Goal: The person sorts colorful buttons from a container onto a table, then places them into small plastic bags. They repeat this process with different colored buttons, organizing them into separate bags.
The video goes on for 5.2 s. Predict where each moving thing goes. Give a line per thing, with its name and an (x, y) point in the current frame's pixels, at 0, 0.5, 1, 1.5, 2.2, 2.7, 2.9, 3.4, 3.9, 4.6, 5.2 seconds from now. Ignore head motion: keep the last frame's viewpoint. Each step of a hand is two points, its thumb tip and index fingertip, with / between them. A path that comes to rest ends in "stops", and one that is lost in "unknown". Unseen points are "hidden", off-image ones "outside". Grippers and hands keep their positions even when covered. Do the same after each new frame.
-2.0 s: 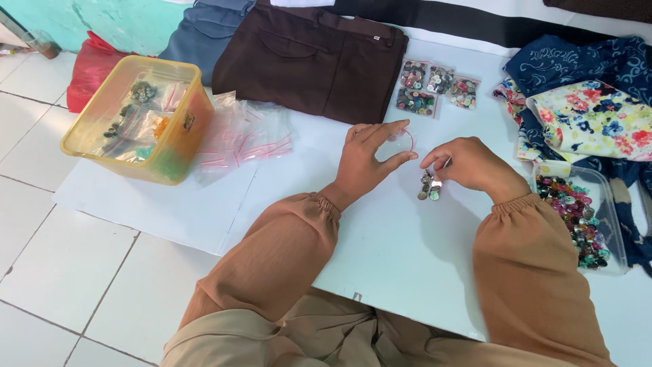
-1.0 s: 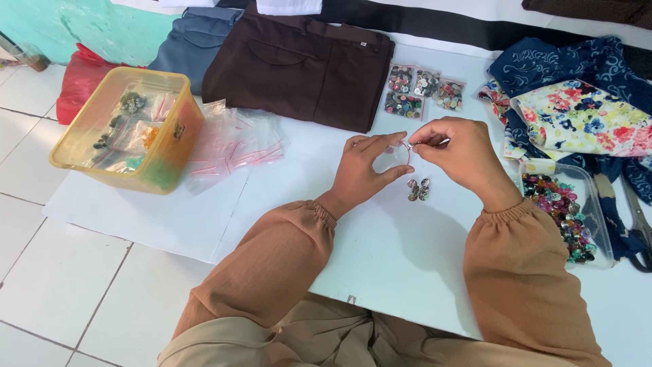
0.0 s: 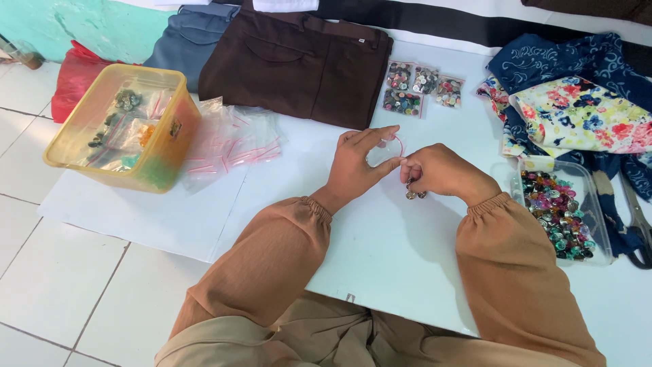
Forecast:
shiny silver button: (424, 180) (424, 180) (424, 180) (424, 180) (425, 137) (402, 144) hidden hidden hidden hidden hidden
shiny silver button: (423, 187) (423, 187) (423, 187) (423, 187) (426, 147) hidden hidden hidden hidden hidden hidden
shiny silver button: (411, 181) (416, 148) (399, 148) hidden hidden hidden hidden hidden hidden hidden hidden
left hand: (402, 161)/(398, 132) (400, 160)/(397, 130) (405, 165)/(403, 130) (404, 162)/(401, 128) (404, 162)/(397, 117) (406, 163)/(398, 117) (404, 159)/(395, 115) (401, 152)/(391, 115) (407, 161)/(396, 118) (405, 162)/(403, 121) (393, 172)/(395, 149)
right hand: (412, 189)/(406, 183) (416, 155)/(415, 145) (410, 152)/(400, 141) (438, 169)/(428, 168) (429, 141)/(424, 131) (412, 145)/(405, 140) (428, 141)/(421, 135) (410, 200)/(405, 194) (425, 136)/(424, 127) (420, 148)/(405, 136) (407, 148)/(406, 136)

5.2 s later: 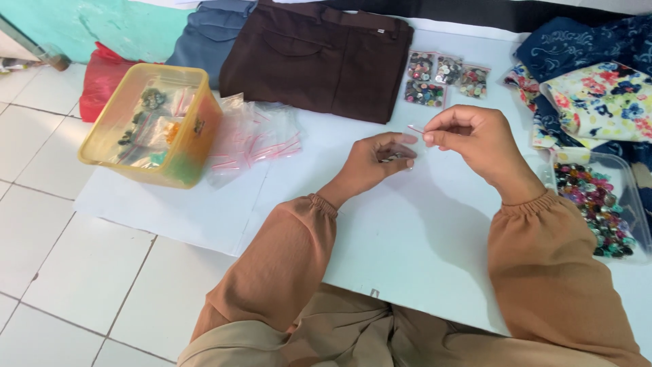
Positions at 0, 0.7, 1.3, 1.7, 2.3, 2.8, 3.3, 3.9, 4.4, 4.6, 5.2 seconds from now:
small clear zip bag: (403, 146) (284, 200) (111, 143) (129, 149) (119, 157) (119, 157) hidden hidden hidden hidden hidden
left hand: (413, 164)/(415, 141) (265, 200)/(275, 193) (86, 143)/(93, 134) (103, 161)/(116, 161) (167, 134)/(167, 104) (477, 203)/(486, 185) (570, 233)/(574, 222) (570, 210)/(580, 204) (589, 208)/(598, 198) (589, 207)/(604, 189) (572, 200)/(590, 189)
right hand: (428, 139)/(426, 127) (305, 197)/(291, 188) (137, 137)/(119, 139) (146, 151)/(143, 164) (255, 177)/(235, 180) (548, 207)/(542, 199) (620, 219)/(609, 222) (601, 217)/(597, 210) (605, 210)/(604, 201) (605, 208)/(607, 199) (619, 195)/(615, 185)

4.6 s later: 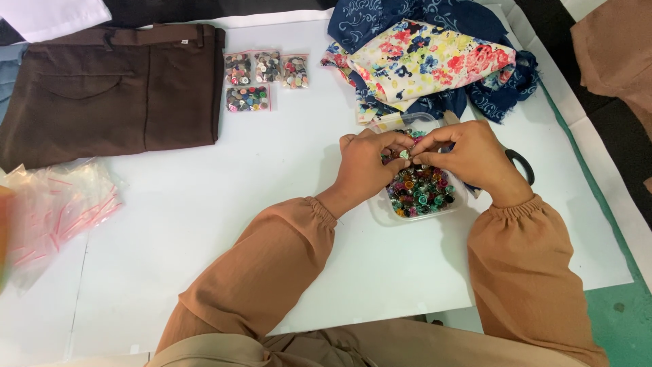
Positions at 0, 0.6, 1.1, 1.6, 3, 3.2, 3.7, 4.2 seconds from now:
pink button: hidden hidden hidden hidden (383, 139) (325, 154) (291, 164) hidden
pink button: hidden hidden hidden hidden (423, 131) (380, 127) (300, 163) hidden
left hand: (408, 164)/(412, 145) (394, 162)/(403, 147) (384, 152)/(386, 147) (396, 154)/(401, 151) (383, 147)/(380, 140) (322, 160)/(319, 154) (283, 170)/(284, 165) (340, 161)/(343, 152)
right hand: (419, 161)/(417, 153) (429, 144)/(422, 137) (410, 153)/(405, 143) (426, 161)/(419, 149) (423, 133)/(422, 126) (380, 129)/(379, 123) (305, 165)/(298, 164) (424, 141)/(417, 140)

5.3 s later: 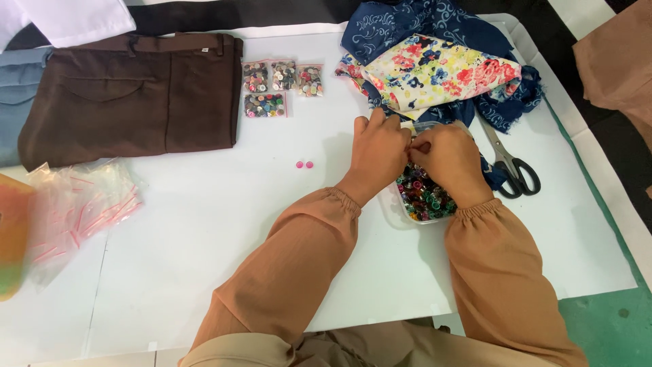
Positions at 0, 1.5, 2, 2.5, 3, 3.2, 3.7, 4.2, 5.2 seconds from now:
pink button: hidden hidden hidden hidden hidden hidden (319, 168) (297, 181) (300, 181)
pink button: hidden hidden hidden hidden hidden hidden (343, 167) (314, 182) (314, 181)
left hand: (399, 145)/(400, 147) (350, 173)/(355, 166) (404, 154)/(408, 159) (402, 151)/(402, 154) (404, 154)/(407, 154) (410, 153)/(413, 148) (318, 174)/(316, 166) (296, 188)/(295, 179) (396, 170)/(403, 163)
right hand: (412, 150)/(414, 146) (431, 145)/(428, 146) (432, 152)/(428, 151) (431, 153)/(429, 151) (428, 153)/(428, 151) (428, 152)/(430, 149) (343, 169)/(340, 164) (320, 188)/(314, 178) (441, 154)/(434, 148)

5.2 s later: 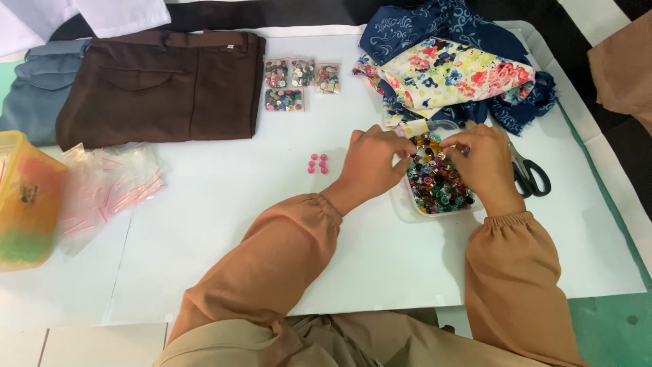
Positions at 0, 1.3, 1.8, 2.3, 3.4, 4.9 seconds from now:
left hand: (404, 161)/(411, 155) (429, 156)/(427, 151) (418, 149)/(424, 142) (299, 177)/(300, 169) (136, 196)/(138, 187) (93, 223)/(90, 218)
right hand: (448, 150)/(442, 144) (447, 150)/(449, 151) (451, 132)/(454, 131) (337, 179)/(334, 175) (213, 216)/(210, 216) (105, 200)/(98, 203)

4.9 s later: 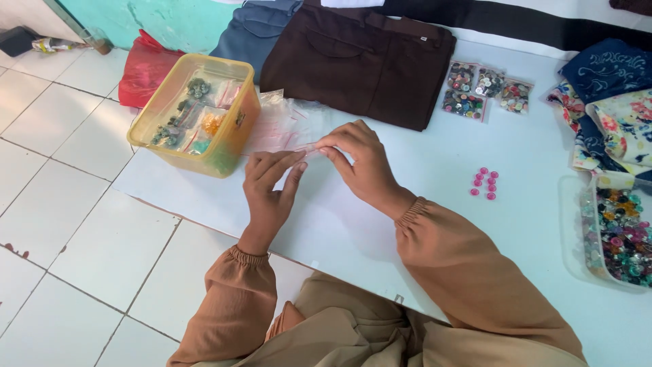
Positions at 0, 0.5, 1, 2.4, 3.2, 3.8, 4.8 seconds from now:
small clear zip bag: (304, 152) (420, 146) (466, 143) (449, 150) stops
left hand: (303, 162)/(305, 157) (423, 140)/(413, 144) (464, 151)/(464, 145) (470, 162)/(460, 130) (474, 164)/(461, 131) stops
right hand: (322, 146)/(317, 147) (436, 138)/(438, 133) (473, 141)/(469, 141) (484, 169)/(480, 168) (477, 148)/(473, 131) (486, 181)/(474, 175) (474, 149)/(475, 137)

